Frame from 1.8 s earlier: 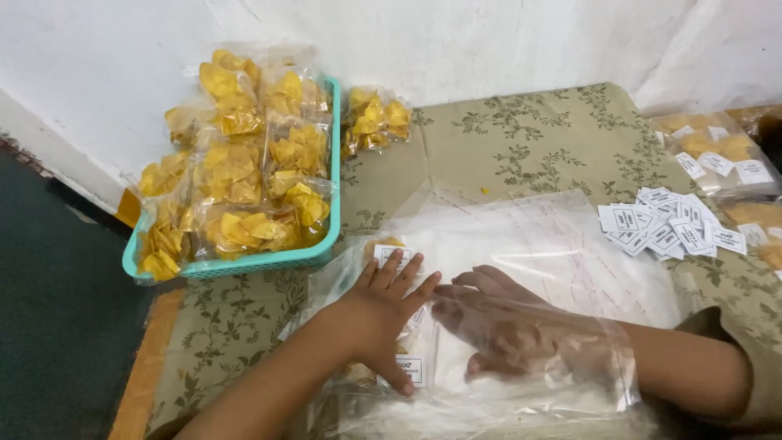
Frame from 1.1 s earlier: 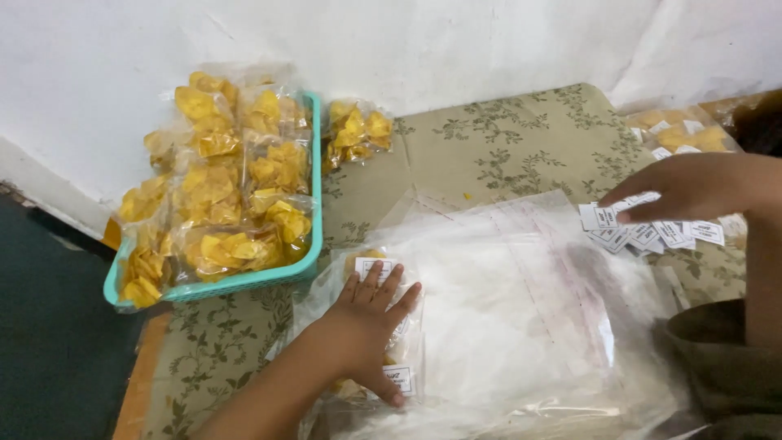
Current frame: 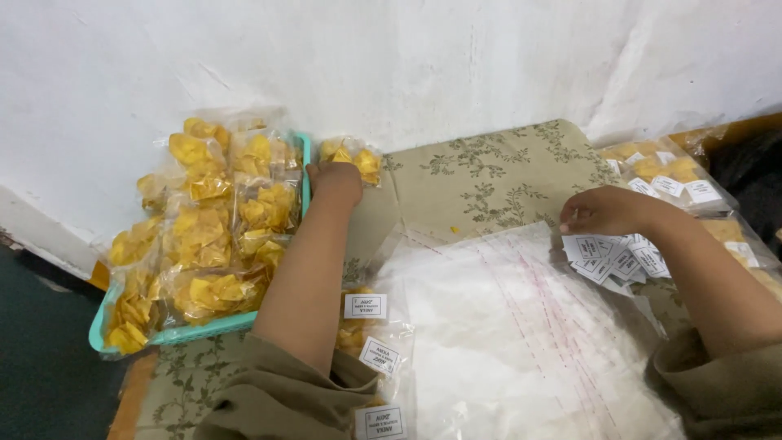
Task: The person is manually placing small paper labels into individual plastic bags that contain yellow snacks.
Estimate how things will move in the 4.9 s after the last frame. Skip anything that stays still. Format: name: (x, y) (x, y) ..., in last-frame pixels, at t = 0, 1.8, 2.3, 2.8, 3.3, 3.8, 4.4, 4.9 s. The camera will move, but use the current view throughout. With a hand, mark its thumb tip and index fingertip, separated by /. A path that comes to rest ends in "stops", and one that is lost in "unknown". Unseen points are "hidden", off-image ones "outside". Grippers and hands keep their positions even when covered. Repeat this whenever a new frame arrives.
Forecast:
small clear bag of yellow chips: (338, 156) (503, 410) (453, 340) (425, 335) (419, 330) (409, 322) (410, 311) (410, 308)
white printed paper label: hidden hidden hidden hidden hidden (578, 244) (553, 250) (490, 291)
left hand: (344, 197)/(347, 198) outside/(538, 405) (427, 376)/(438, 326) (411, 359)/(413, 304) (397, 357)/(400, 297) (399, 342)/(389, 294) (400, 335)/(386, 283) (396, 329)/(384, 285)
right hand: (562, 229)/(563, 227) (588, 285)/(580, 282) (593, 253)/(589, 230) (548, 389)/(506, 313) (590, 224)/(565, 212) (577, 253)/(586, 238) (554, 236)/(546, 225) (554, 226)/(500, 271)

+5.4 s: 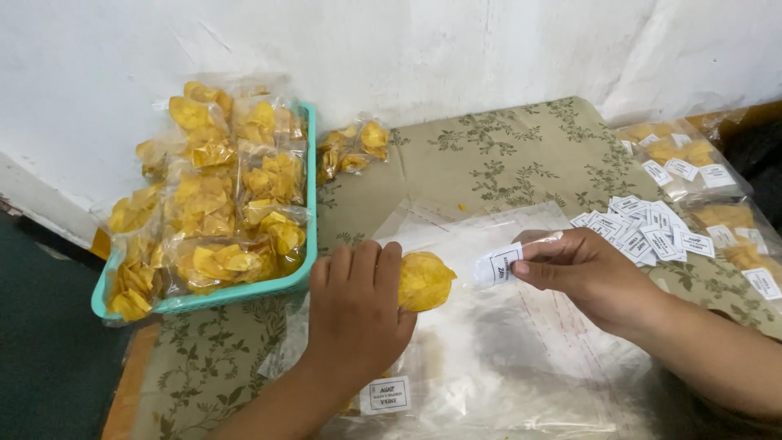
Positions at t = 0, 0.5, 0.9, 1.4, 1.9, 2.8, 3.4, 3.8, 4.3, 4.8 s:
small clear bag of yellow chips: (422, 281) (424, 284) (430, 290) (439, 289) (431, 281) (468, 345) (447, 355) (493, 370) (476, 343) (451, 328)
white printed paper label: (501, 265) (470, 275) (471, 280) (472, 286) (450, 283) (473, 341) (454, 334) (470, 339) (491, 346) (466, 293)
left hand: (400, 302)/(392, 257) (400, 300)/(398, 259) (404, 295)/(404, 258) (450, 316)/(418, 262) (445, 307)/(411, 262) (459, 316)/(456, 315) (427, 295)/(427, 303) (491, 369)/(485, 368) (486, 366)/(456, 282) (459, 318)/(446, 296)
right hand: (517, 273)/(511, 269) (510, 287)/(502, 264) (501, 292)/(498, 284) (501, 285)/(502, 282) (525, 275)/(509, 249) (518, 308)/(507, 299) (542, 285)/(557, 231) (490, 389)/(484, 325) (509, 341)/(500, 317) (485, 326)/(461, 304)

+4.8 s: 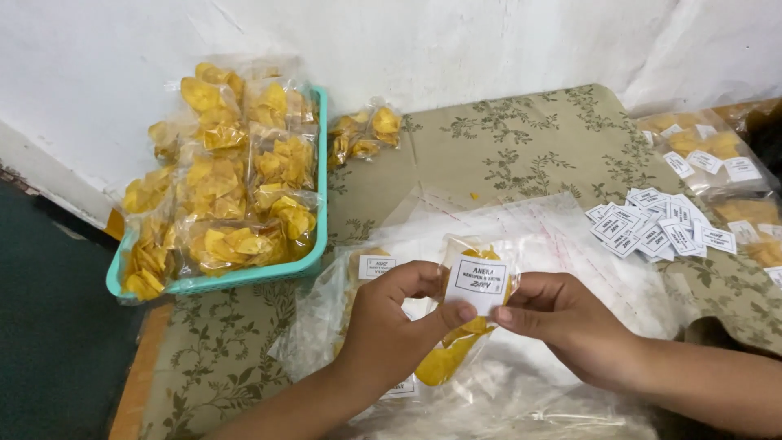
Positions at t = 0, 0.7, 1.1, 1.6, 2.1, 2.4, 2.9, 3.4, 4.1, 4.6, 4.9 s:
small clear bag of yellow chips: (462, 318) (717, 82) (690, 104) (697, 282) (556, 296) (525, 298) (501, 277) (492, 278) (480, 290) (453, 261) (442, 248)
white printed paper label: (478, 284) (759, 29) (716, 47) (646, 269) (512, 282) (487, 272) (487, 241) (485, 251) (489, 255) (493, 259) (475, 242)
large clear plastic bag: (489, 330) (489, 330) (495, 321) (503, 319) (497, 320) (489, 318) (487, 318) stops
left hand: (471, 308)/(458, 286) (476, 329)/(450, 327) (491, 335)/(476, 350) (481, 308)/(485, 312) (480, 307)/(484, 308) (475, 302)/(483, 303) (474, 300)/(477, 303) (472, 297)/(476, 301) (482, 304)/(482, 285) (495, 345)/(475, 259) (500, 356)/(493, 264)
right hand: (497, 317)/(472, 295) (764, 74)/(748, 57) (738, 82)/(721, 82) (665, 251)/(694, 276) (529, 267)/(545, 278) (513, 271)/(497, 246) (521, 294)/(507, 240) (514, 292)/(493, 241) (488, 289)/(481, 281) (515, 324)/(478, 268) (559, 312)/(498, 290)

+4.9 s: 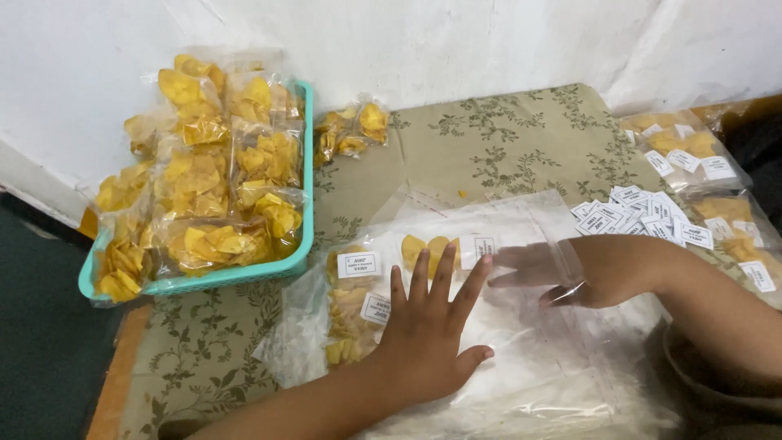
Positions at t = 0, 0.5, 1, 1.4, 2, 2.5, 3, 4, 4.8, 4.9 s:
small clear bag of yellow chips: (373, 120) (373, 120) (373, 120) (373, 120) (380, 107) (505, 207) (497, 303) (478, 327) (456, 317) (457, 313)
left hand: (493, 352)/(485, 260) (496, 370)/(487, 280) (488, 323)/(460, 275) (378, 153)/(378, 153) (391, 142)/(382, 121) (479, 313)/(463, 212) (491, 331)/(453, 271) (486, 342)/(483, 309) (474, 310)/(470, 306) (474, 308)/(467, 307)
right hand: (549, 307)/(489, 286) (549, 292)/(507, 260) (584, 272)/(554, 240) (582, 264)/(556, 230) (569, 264)/(546, 232) (582, 183)/(512, 169) (533, 289)/(518, 264) (569, 227)/(556, 222) (570, 200)/(565, 198) (577, 197)/(576, 190)

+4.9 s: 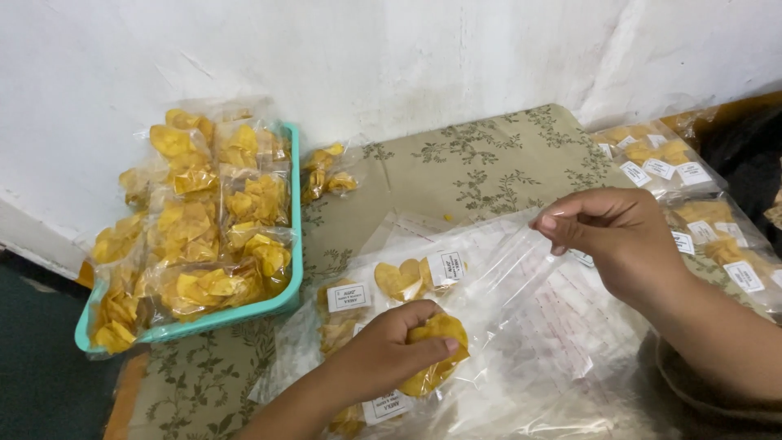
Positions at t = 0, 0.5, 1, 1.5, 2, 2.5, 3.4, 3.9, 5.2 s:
small clear bag of yellow chips: (436, 350) (433, 326) (431, 326) (439, 336) (434, 339) (433, 335) (439, 339) (433, 337) (429, 305)
white printed paper label: hidden hidden (568, 226) (558, 175) (534, 248) (508, 286) (482, 318) (473, 319) (447, 310)
left hand: (454, 343)/(450, 341) (446, 329)/(443, 314) (445, 328)/(442, 310) (454, 344)/(450, 331) (453, 348)/(444, 334) (457, 348)/(444, 337) (453, 352)/(453, 330) (447, 340)/(452, 323) (428, 308)/(434, 278)
right hand: (544, 226)/(542, 219) (596, 194)/(599, 200) (573, 241)/(590, 218) (562, 177)/(548, 177) (594, 201)/(532, 248) (523, 279)/(517, 287) (497, 304)/(479, 291) (497, 300)/(479, 293) (545, 230)/(539, 189)

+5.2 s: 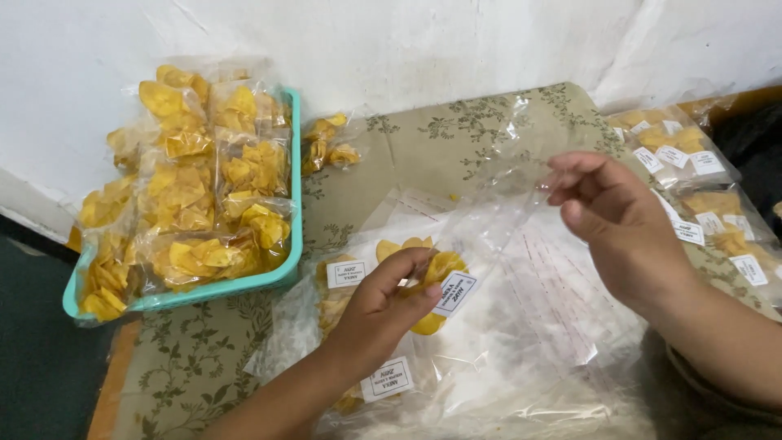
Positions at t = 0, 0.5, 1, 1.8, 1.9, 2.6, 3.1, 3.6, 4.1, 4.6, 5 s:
small clear bag of yellow chips: (440, 287) (463, 319) (433, 305) (596, 202) (597, 213) (609, 214) (616, 202) (574, 220) (475, 313) (452, 300) (434, 283)
white printed paper label: (453, 292) (464, 334) (430, 319) (597, 204) (597, 213) (608, 215) (616, 202) (578, 220) (478, 311) (457, 300) (434, 282)
left hand: (435, 289)/(441, 258) (451, 299)/(454, 290) (424, 276)/(422, 285) (465, 327)/(439, 325) (467, 329)/(440, 327) (482, 320)/(447, 329) (517, 240)/(547, 233) (527, 214)/(533, 221) (528, 207)/(533, 206) (435, 304)/(425, 251) (445, 336)/(429, 259)
right hand: (563, 213)/(560, 169) (499, 293)/(493, 296) (554, 247)/(556, 225) (626, 165)/(620, 153) (624, 174)/(610, 172) (630, 178)/(620, 176) (644, 163)/(630, 163) (605, 183)/(585, 179) (491, 283)/(472, 285) (482, 283)/(485, 282) (486, 260)/(453, 261)

